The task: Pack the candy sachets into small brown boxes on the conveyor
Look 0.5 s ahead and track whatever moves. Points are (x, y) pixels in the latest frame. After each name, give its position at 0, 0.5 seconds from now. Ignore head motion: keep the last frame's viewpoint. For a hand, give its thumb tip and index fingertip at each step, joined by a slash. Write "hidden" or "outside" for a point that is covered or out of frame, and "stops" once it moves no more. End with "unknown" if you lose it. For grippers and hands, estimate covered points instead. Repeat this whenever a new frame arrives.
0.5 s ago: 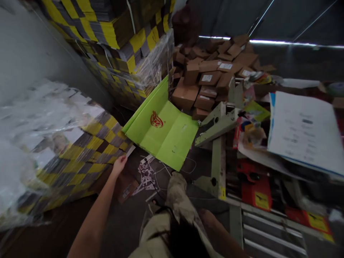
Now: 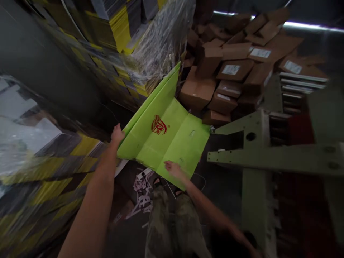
green flattened carton with red logo: (153, 120) (173, 112)
left hand: (124, 131)/(119, 123) (153, 151)/(153, 149)
right hand: (162, 161)/(163, 161) (155, 141)/(157, 140)

